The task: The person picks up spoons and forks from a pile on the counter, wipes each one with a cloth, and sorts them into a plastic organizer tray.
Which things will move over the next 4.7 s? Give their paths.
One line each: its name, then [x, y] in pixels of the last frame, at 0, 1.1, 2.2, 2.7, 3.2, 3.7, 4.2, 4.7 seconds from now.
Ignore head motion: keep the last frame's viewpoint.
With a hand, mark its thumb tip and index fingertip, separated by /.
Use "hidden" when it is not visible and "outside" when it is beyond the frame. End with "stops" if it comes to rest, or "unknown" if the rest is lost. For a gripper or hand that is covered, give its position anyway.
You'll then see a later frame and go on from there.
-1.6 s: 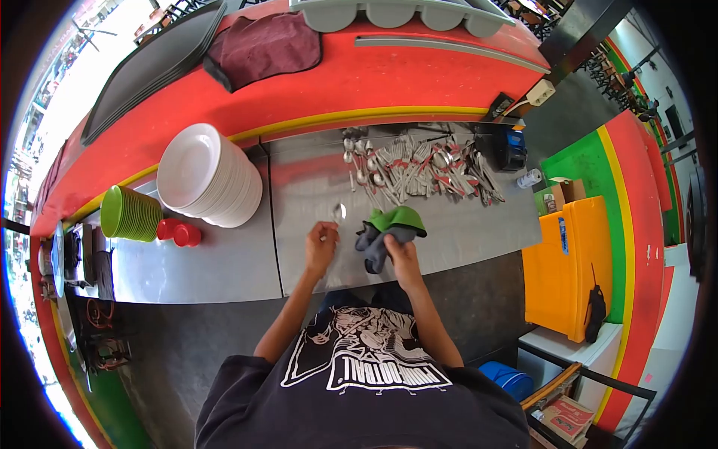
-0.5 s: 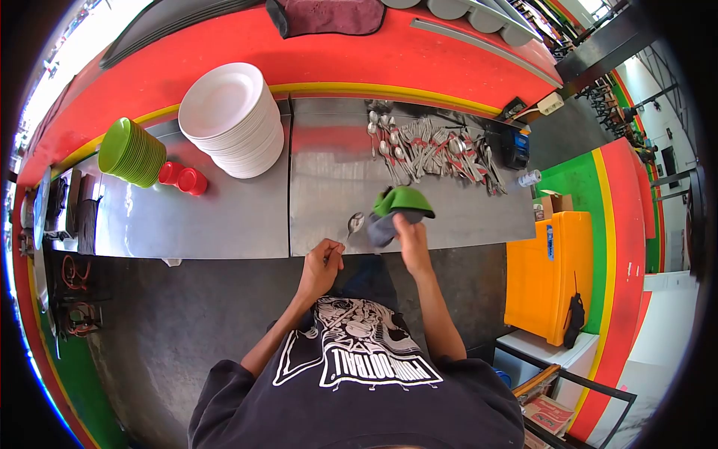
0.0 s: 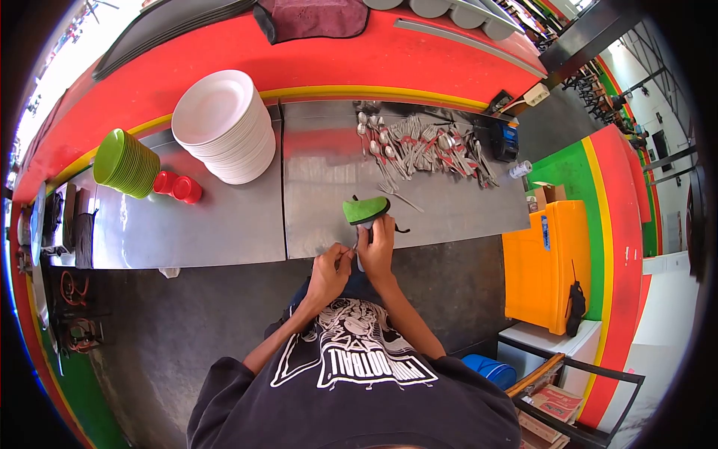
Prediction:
green and grey cloth: [366, 216] [362, 214] [402, 191] [360, 227] [383, 213] [351, 227] [391, 202] [371, 230]
metal spoon: [353, 244] [343, 242] [349, 220] [357, 209] [348, 219] [353, 212] [363, 245] [346, 246]
left hand: [348, 255]/[349, 256] [342, 246]/[340, 255] [331, 237]/[330, 255] [336, 238]/[333, 257] [334, 241]/[336, 266] [333, 243]/[331, 272] [342, 258]/[330, 286] [340, 252]/[334, 278]
right hand: [361, 227]/[369, 222] [356, 219]/[363, 214] [401, 196]/[407, 186] [348, 237]/[354, 217] [379, 216]/[382, 211] [348, 238]/[354, 222] [383, 206]/[388, 200] [361, 240]/[367, 230]

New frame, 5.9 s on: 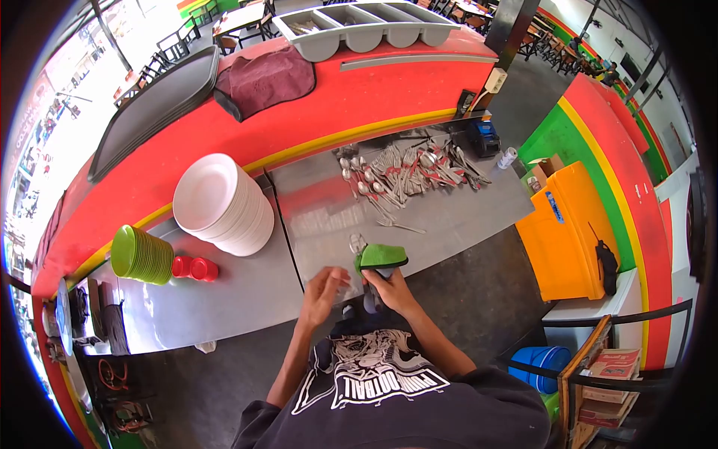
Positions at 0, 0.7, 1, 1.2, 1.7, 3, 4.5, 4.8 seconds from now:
green and grey cloth: [380, 262] [406, 213] [427, 143] [434, 89] [411, 30] [373, 27] [423, 246] [425, 252]
metal spoon: [359, 251] [364, 182] [383, 112] [389, 65] [354, 17] hidden hidden hidden
metal spoon: hidden hidden hidden hidden hidden hidden [354, 199] [320, 195]
left hand: [338, 270]/[348, 274] [347, 154]/[356, 159] [372, 81]/[377, 84] [377, 32]/[380, 33] outside outside [357, 201]/[355, 205] [324, 199]/[321, 197]
right hand: [363, 274]/[361, 269] [392, 226]/[389, 218] [412, 148]/[410, 143] [418, 92]/[417, 87] [394, 29]/[397, 23] [382, 23]/[381, 11] [424, 246]/[425, 238] [418, 249]/[421, 245]

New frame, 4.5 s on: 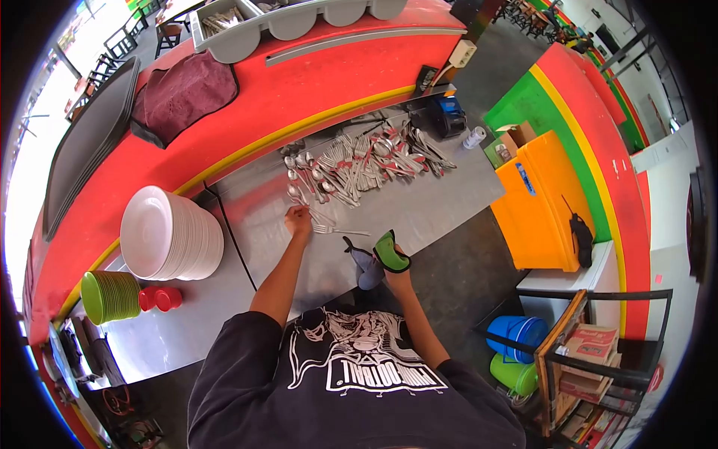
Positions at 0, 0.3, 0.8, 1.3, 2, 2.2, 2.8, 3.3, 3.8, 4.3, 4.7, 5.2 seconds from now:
green and grey cloth: [379, 258] [381, 265] [328, 282] [337, 301] [355, 308] [368, 303] [407, 284] [388, 323] [419, 282] [408, 319] [436, 275] [404, 321]
metal spoon: [303, 203] [264, 207] [308, 291] [320, 314] [341, 320] [360, 321] [383, 324] [385, 341] [389, 337] [404, 338] [412, 334] [409, 315]
left hand: [307, 205]/[305, 209] [269, 211]/[266, 208] [314, 297]/[312, 298] [325, 323]/[321, 327] [343, 323]/[341, 330] [361, 324]/[358, 331] [384, 337]/[384, 345] [387, 345]/[384, 351] [390, 351]/[391, 358] [405, 342]/[408, 355] [410, 350]/[408, 361] [403, 341]/[407, 353]
right hand: [380, 257]/[380, 249] [373, 264]/[377, 258] [322, 290]/[325, 272] [336, 302]/[343, 292] [348, 313]/[356, 299] [365, 312]/[370, 298] [404, 287]/[411, 281] [388, 328]/[392, 307] [420, 283]/[417, 272] [414, 320]/[410, 305] [440, 274]/[438, 266] [410, 323]/[407, 306]

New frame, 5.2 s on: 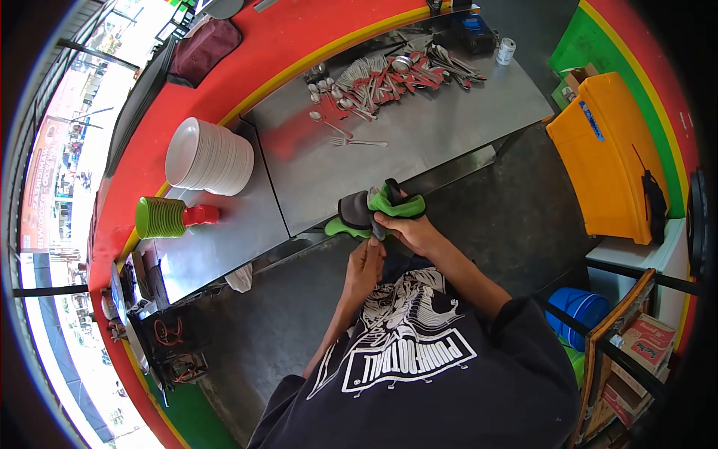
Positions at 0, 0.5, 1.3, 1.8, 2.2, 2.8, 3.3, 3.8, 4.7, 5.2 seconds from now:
green and grey cloth: [374, 210] [381, 212] [376, 247] [432, 207] [408, 197] [420, 190] [408, 204] [384, 175] outside outside
metal spoon: [386, 209] [383, 185] [321, 232] [297, 233] [386, 208] [362, 192] [357, 168] [326, 141] outside outside
left hand: [373, 238]/[381, 258] [374, 239]/[381, 243] [307, 222]/[326, 220] [288, 216]/[307, 223] [387, 216]/[386, 227] [366, 209]/[378, 210] [370, 184]/[375, 179] [296, 107]/[313, 110] outside outside
right hand: [380, 213]/[380, 194] [382, 215]/[386, 196] [373, 254]/[371, 226] [431, 212]/[431, 197] [402, 211]/[401, 195] [419, 194]/[416, 180] [386, 226]/[387, 205] [365, 188]/[371, 163] outside outside

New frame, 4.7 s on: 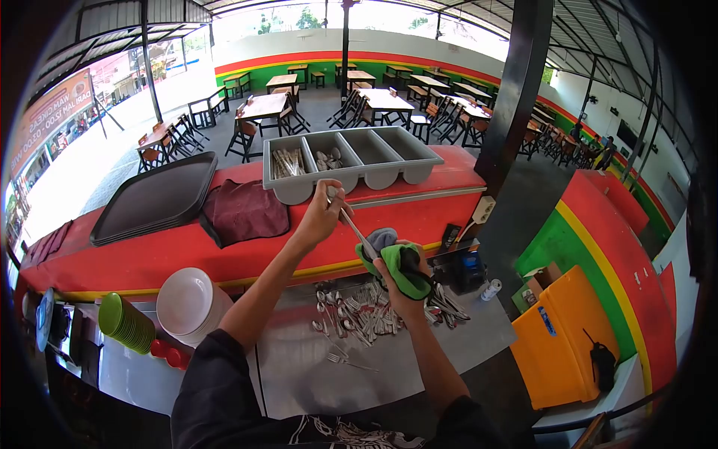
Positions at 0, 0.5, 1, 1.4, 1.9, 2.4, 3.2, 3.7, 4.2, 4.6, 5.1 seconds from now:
green and grey cloth: [396, 264] [354, 165] [350, 166] [352, 168] [385, 398] [385, 398] [354, 387] [363, 427] outside outside outside
metal spoon: [352, 224] [334, 157] [325, 157] hidden hidden hidden hidden hidden hidden hidden hidden
metal spoon: [328, 338] [328, 338] [328, 338] [328, 338] [328, 338] [327, 337] [339, 395] [350, 442] outside outside outside
left hand: [343, 190]/[341, 186] [324, 132]/[326, 137] [325, 133]/[321, 145] [322, 124]/[321, 123] [334, 353]/[328, 356] [318, 322]/[310, 319] [340, 396]/[338, 373] outside outside outside outside
right hand: [376, 261]/[396, 246] [341, 167]/[354, 156] [343, 163]/[355, 153] [348, 163]/[359, 154] [378, 388]/[383, 386] [380, 395]/[387, 391] [348, 392]/[354, 384] [364, 427]/[372, 420] outside outside/[322, 448] outside

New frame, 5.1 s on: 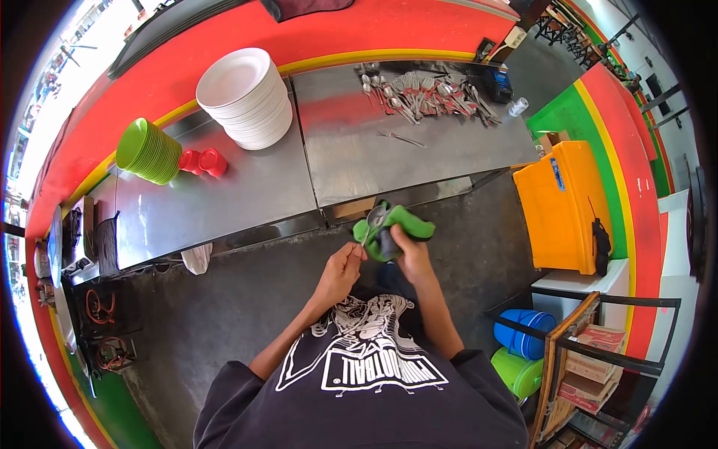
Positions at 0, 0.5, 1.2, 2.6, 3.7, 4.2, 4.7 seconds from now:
green and grey cloth: [390, 230] [371, 239] [347, 268] [388, 235] [454, 127] [458, 112] [452, 100]
metal spoon: [368, 228] [350, 261] [317, 235] [364, 236] [458, 103] [466, 77] [442, 52]
left hand: [360, 250]/[363, 262] [349, 271]/[353, 283] [322, 226]/[334, 232] [343, 216]/[370, 256] [443, 142]/[445, 156] [449, 78]/[445, 94] [421, 41]/[424, 54]
right hand: [394, 224]/[386, 212] [363, 234]/[360, 229] [343, 274]/[341, 258] [368, 244]/[369, 227] [448, 120]/[440, 120] [451, 109]/[450, 108] [448, 100]/[447, 95]

